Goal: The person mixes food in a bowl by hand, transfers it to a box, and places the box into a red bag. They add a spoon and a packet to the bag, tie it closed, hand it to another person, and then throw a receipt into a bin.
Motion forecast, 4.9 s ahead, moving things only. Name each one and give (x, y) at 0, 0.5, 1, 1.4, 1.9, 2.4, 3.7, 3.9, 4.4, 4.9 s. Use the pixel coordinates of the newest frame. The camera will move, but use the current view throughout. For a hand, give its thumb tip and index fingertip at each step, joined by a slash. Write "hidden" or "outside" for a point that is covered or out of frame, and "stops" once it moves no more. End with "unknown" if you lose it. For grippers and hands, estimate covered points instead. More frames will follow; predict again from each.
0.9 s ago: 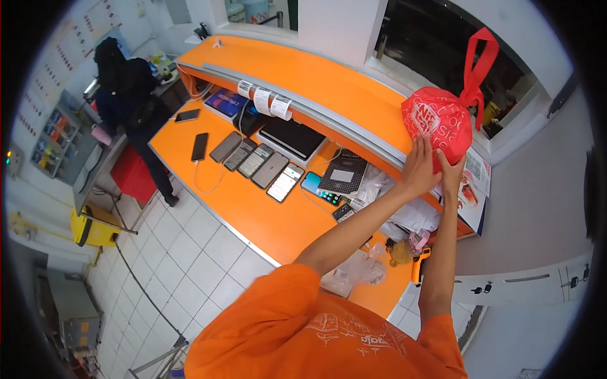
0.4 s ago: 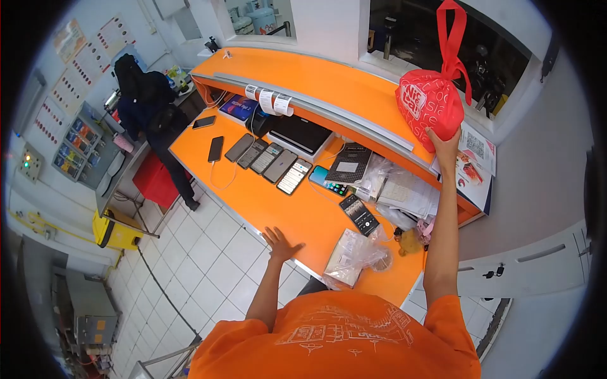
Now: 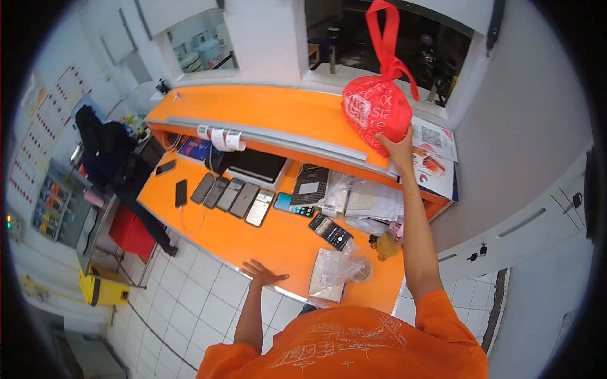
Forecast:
red tote bag: (377, 111) (371, 106) (371, 103) (373, 103) (375, 102) (372, 99) (371, 94) (371, 93) (371, 81) (371, 81)
white paper receipt: hidden hidden hidden hidden hidden (412, 44) (418, 132) (419, 136) (423, 198) outside
left hand: (288, 277)/(259, 257) (288, 278)/(264, 260) (290, 277)/(258, 259) (289, 279)/(261, 260) (272, 259)/(255, 255) (359, 132)/(329, 100) (368, 117)/(347, 94) (367, 116)/(343, 93) (418, 221)/(422, 206) outside/(448, 376)
right hand: (378, 135)/(405, 119) (376, 137)/(395, 111) (383, 133)/(396, 120) (383, 132)/(397, 120) (382, 130)/(402, 117) (379, 125)/(399, 104) (423, 152)/(430, 155) (426, 151)/(430, 153) (430, 204)/(434, 190) (492, 359)/(492, 357)

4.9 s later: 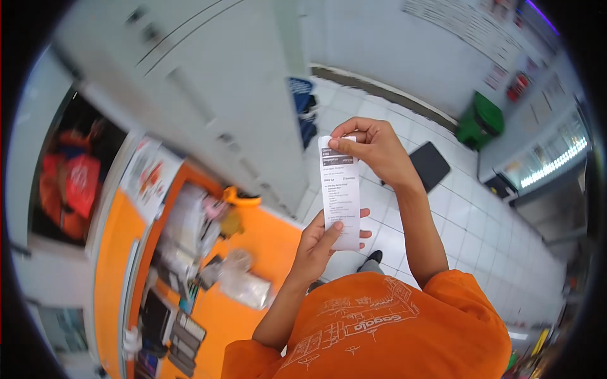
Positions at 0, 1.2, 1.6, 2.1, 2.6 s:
white paper receipt: (340, 192) (576, 167) (567, 140) (547, 97) (538, 82)
left hand: (341, 222)/(350, 202) (551, 187)/(551, 188) (550, 156)/(549, 155) (535, 116)/(534, 115) (525, 101)/(526, 100)
right hand: (335, 143)/(336, 141) (560, 174)/(559, 174) (554, 139)/(552, 140) (535, 101)/(534, 101) (527, 90)/(525, 90)

